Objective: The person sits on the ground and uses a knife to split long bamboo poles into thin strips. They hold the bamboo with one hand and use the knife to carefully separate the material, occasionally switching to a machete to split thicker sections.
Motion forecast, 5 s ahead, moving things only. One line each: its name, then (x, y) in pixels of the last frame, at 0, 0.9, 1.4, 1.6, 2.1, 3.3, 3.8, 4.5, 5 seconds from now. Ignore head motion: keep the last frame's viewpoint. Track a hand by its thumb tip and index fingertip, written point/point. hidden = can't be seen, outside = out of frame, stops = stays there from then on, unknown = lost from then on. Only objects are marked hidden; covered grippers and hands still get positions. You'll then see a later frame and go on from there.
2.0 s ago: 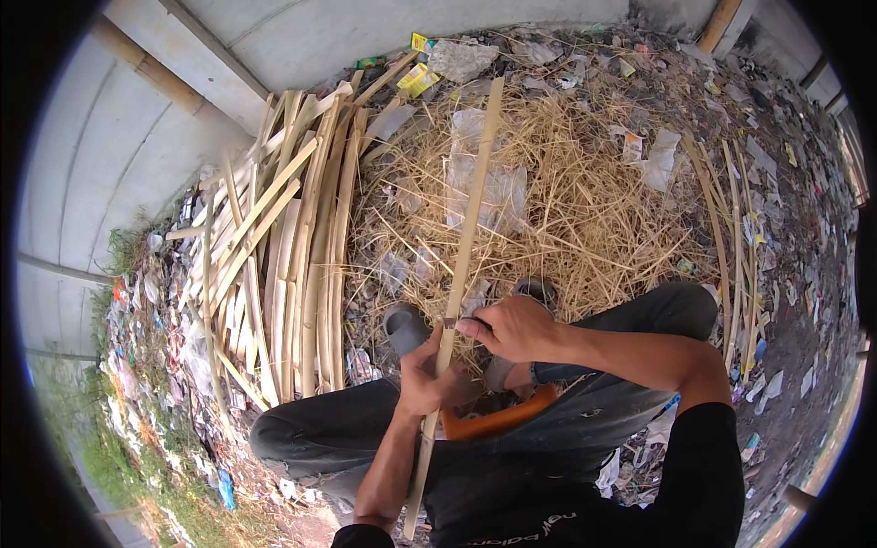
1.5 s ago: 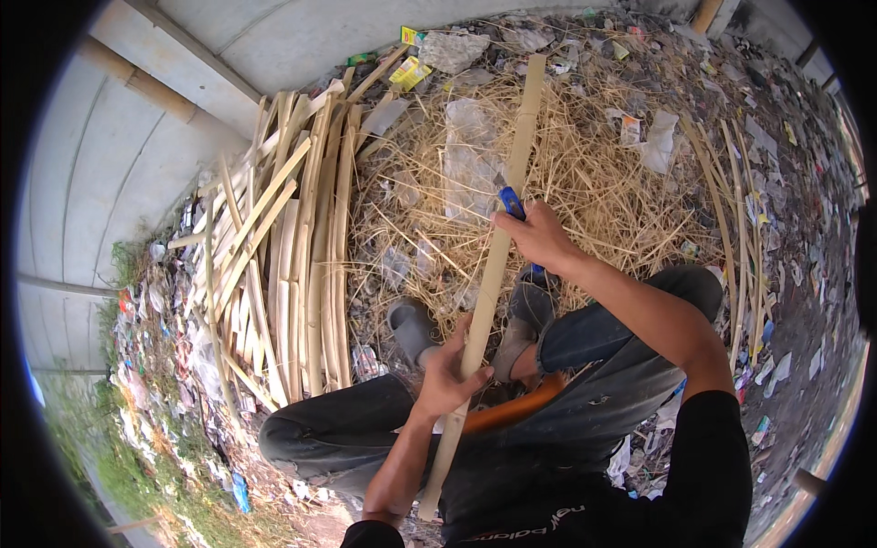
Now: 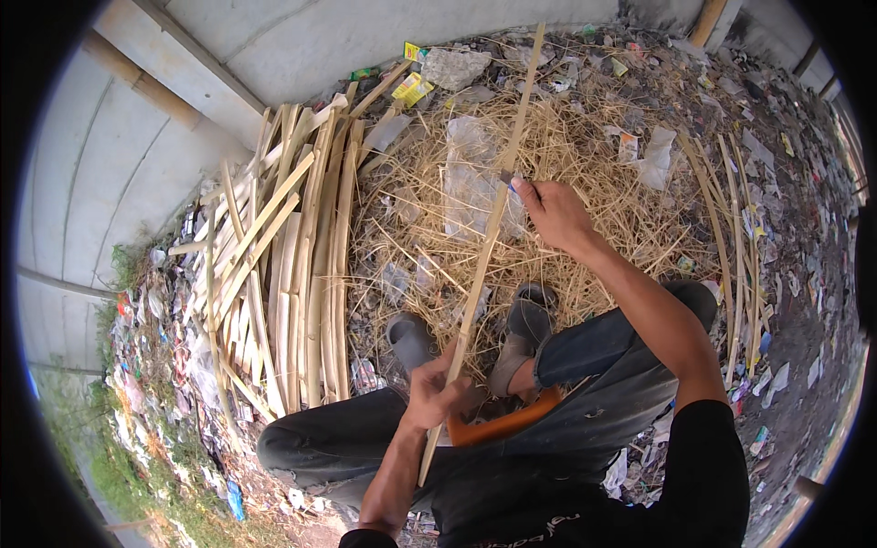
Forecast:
long flat bamboo strip: (480, 274) (470, 270) (472, 272) (471, 271) (470, 274) (468, 262) (461, 269) (457, 252) (464, 255)
blue utility knife: (519, 185) (485, 284) (484, 295) (488, 294) (487, 305) (479, 288) (490, 343) (492, 262) (482, 287)
left hand: (463, 379)/(458, 341) (459, 374)/(455, 333) (461, 372)/(456, 333) (461, 374)/(456, 334) (461, 374)/(457, 335) (469, 363)/(447, 326) (451, 348)/(432, 317) (452, 368)/(435, 329) (456, 369)/(440, 330)
right hand: (510, 194)/(532, 229) (467, 286)/(492, 303) (464, 304)/(500, 312) (466, 297)/(509, 315) (465, 305)/(509, 325) (459, 301)/(487, 311) (476, 340)/(485, 339) (483, 258)/(513, 273) (475, 279)/(505, 283)

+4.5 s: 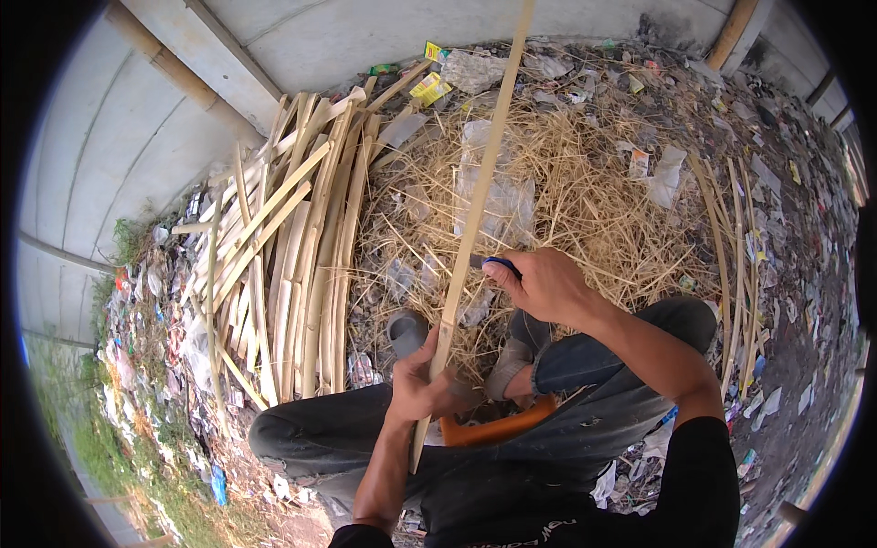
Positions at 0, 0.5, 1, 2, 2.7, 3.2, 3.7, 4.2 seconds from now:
long flat bamboo strip: (465, 253) (471, 257) (471, 255) (465, 264) (469, 272) stops
blue utility knife: (500, 266) (489, 290) (481, 301) (496, 254) (488, 326) (479, 308) (493, 252) (479, 314)
right hand: (492, 261)/(519, 278) (482, 281)/(511, 287) (474, 287)/(498, 294) (480, 269)/(506, 286) (467, 307)/(502, 336) (476, 299)/(507, 307) (478, 266)/(505, 282) (461, 323)/(494, 330)

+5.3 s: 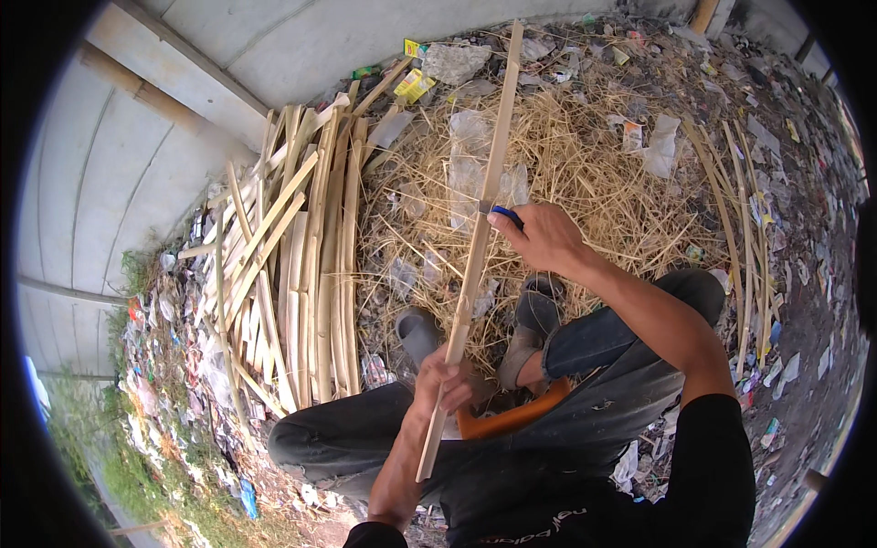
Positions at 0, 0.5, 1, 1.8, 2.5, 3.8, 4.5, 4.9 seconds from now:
blue utility knife: (506, 215) (508, 218) (475, 308) (485, 273) (496, 238) (482, 279) (478, 304) (489, 342)
right hand: (486, 235)/(518, 257) (494, 224)/(518, 248) (464, 314)/(493, 316) (468, 275)/(498, 292) (482, 232)/(518, 258) (459, 315)/(494, 324) (457, 312)/(494, 324) (459, 322)/(493, 352)

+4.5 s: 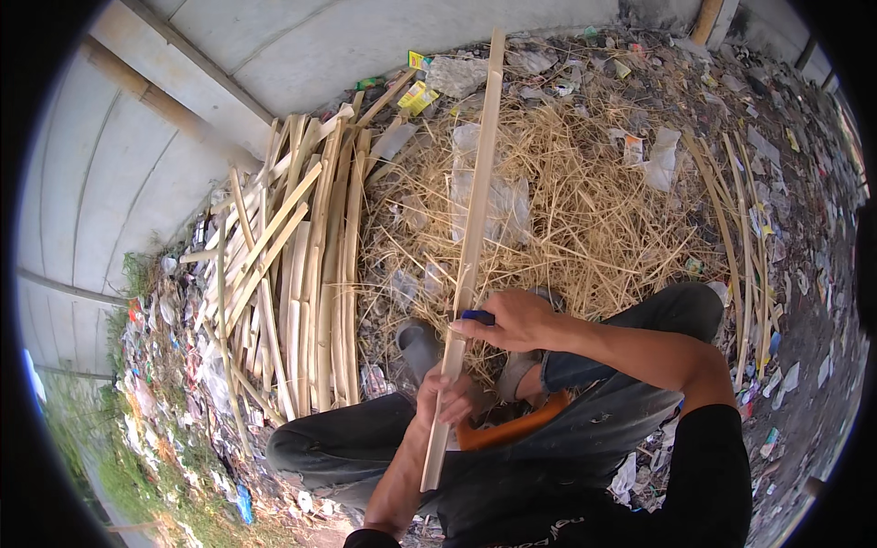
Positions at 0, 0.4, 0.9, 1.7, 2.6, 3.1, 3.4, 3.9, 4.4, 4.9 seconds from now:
long flat bamboo strip: (469, 271) (470, 273) (475, 274) (459, 272) (480, 280) (469, 274) (474, 275) (511, 281) (490, 281) (483, 282)
blue utility knife: (478, 316) (489, 354) (501, 234) (477, 313) (487, 288) (484, 291) (493, 252) (569, 155) (535, 176) (512, 214)
left hand: (446, 377)/(468, 345) (445, 374)/(467, 345) (444, 375)/(474, 346) (441, 369)/(462, 338) (464, 373)/(472, 336) (447, 376)/(469, 342) (452, 377)/(472, 343) (466, 401)/(486, 367) (459, 423)/(470, 379) (467, 425)/(467, 377)
right hand: (457, 325)/(494, 336) (459, 334)/(493, 364) (488, 244)/(522, 261) (465, 312)/(505, 321) (470, 314)/(492, 313) (478, 292)/(503, 289) (479, 267)/(508, 269) (558, 149)/(578, 181) (515, 181)/(529, 205) (487, 231)/(497, 257)

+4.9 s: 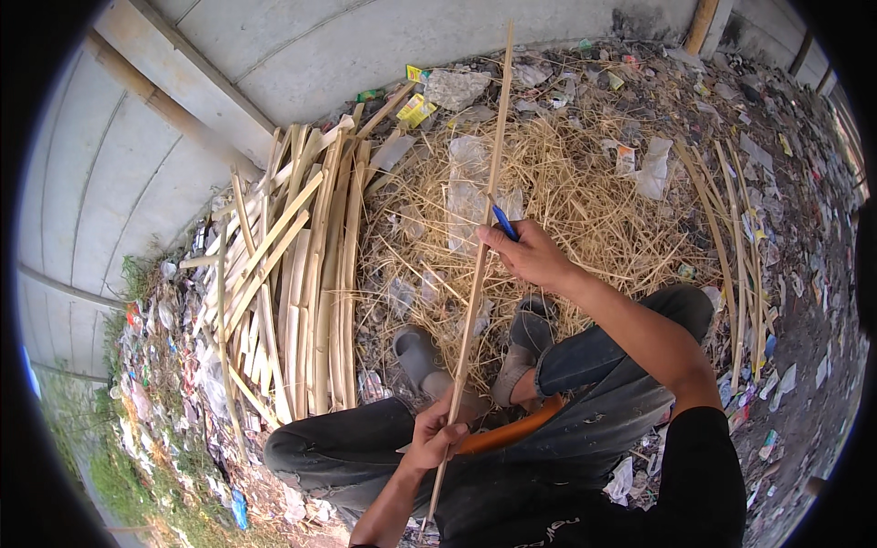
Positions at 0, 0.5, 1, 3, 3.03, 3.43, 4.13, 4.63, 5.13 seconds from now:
long flat bamboo strip: (476, 288) (444, 307) (448, 312) (490, 327) (489, 328) (446, 332) (463, 336) (366, 307) (244, 358)
blue utility knife: (503, 222) (471, 295) (460, 351) (593, 154) (603, 150) (474, 302) (519, 204) (563, 175) (508, 237)
left hand: (461, 427)/(462, 380) (454, 365)/(450, 330) (453, 374)/(456, 344) (450, 453)/(445, 417) (450, 453)/(444, 417) (441, 401)/(436, 374) (439, 439)/(431, 413) (388, 458)/(363, 421) (180, 414)/(171, 370)
right hand: (478, 239)/(489, 263) (456, 316)/(474, 312) (453, 348)/(479, 334) (561, 158)/(571, 177) (572, 152)/(579, 174) (466, 314)/(491, 313) (512, 208)/(530, 237) (552, 152)/(540, 169) (479, 254)/(477, 248)

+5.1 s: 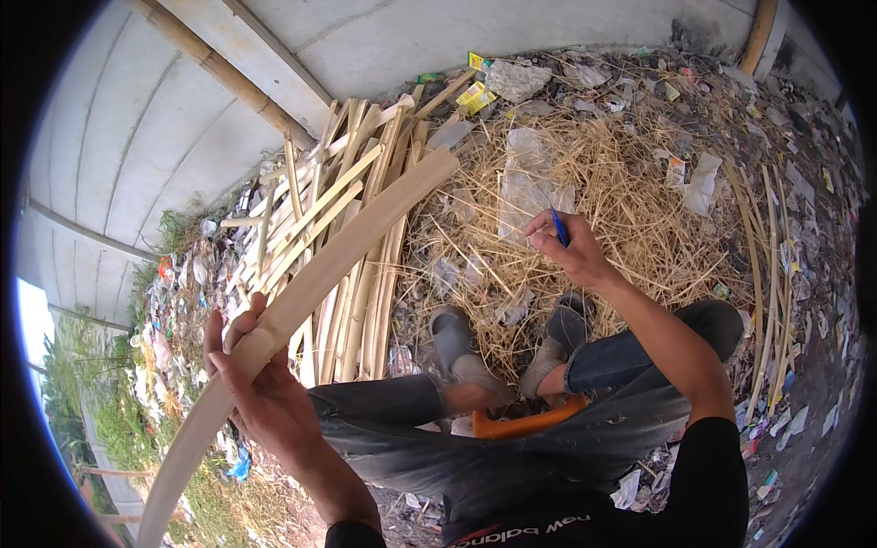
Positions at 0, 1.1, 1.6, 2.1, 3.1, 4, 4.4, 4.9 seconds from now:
long flat bamboo strip: (285, 315) (503, 332) (499, 331) (483, 337) (487, 347) (467, 349) (400, 362) hidden
blue utility knife: (559, 227) (544, 241) (527, 259) (528, 246) (561, 219) (520, 256) (607, 185) (533, 248)
left hand: (210, 363)/(205, 320) (508, 343)/(510, 321) (504, 330)/(500, 304) (491, 336)/(478, 304) (488, 371)/(479, 338) (468, 362)/(459, 327) (401, 392)/(388, 356) unknown
right hand: (529, 241)/(527, 235) (507, 262)/(517, 268) (503, 264)/(515, 277) (508, 265)/(532, 271) (541, 215)/(551, 243) (494, 305)/(520, 308) (604, 159)/(604, 195) (508, 263)/(516, 265)

